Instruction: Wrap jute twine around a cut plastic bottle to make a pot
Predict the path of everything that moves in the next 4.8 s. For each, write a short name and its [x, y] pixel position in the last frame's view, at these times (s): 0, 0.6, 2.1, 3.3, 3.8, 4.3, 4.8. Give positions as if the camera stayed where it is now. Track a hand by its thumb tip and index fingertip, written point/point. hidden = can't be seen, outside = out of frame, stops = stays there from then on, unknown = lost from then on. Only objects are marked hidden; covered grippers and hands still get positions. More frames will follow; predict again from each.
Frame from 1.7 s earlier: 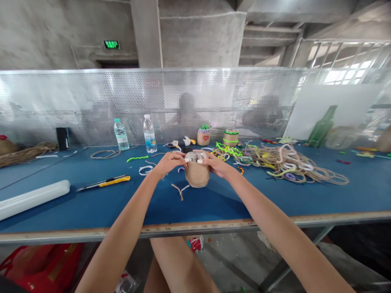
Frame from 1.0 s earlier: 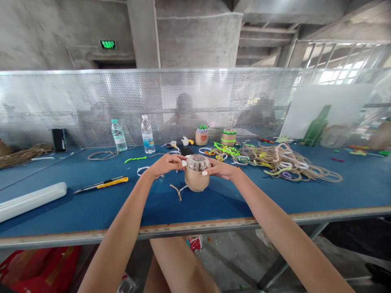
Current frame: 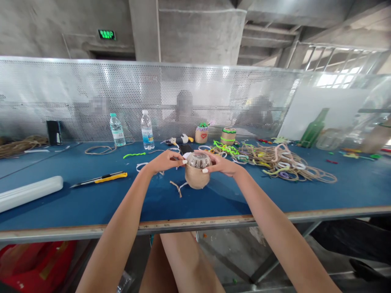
left hand: [186, 165]/[185, 167] [186, 164]/[185, 158] [189, 162]/[187, 157] [190, 162]/[190, 154] stops
right hand: [202, 171]/[193, 151] [197, 170]/[193, 150] [198, 166]/[197, 146] [199, 165]/[197, 146] [201, 165]/[198, 149] [198, 167]/[198, 149] [196, 162]/[199, 148]

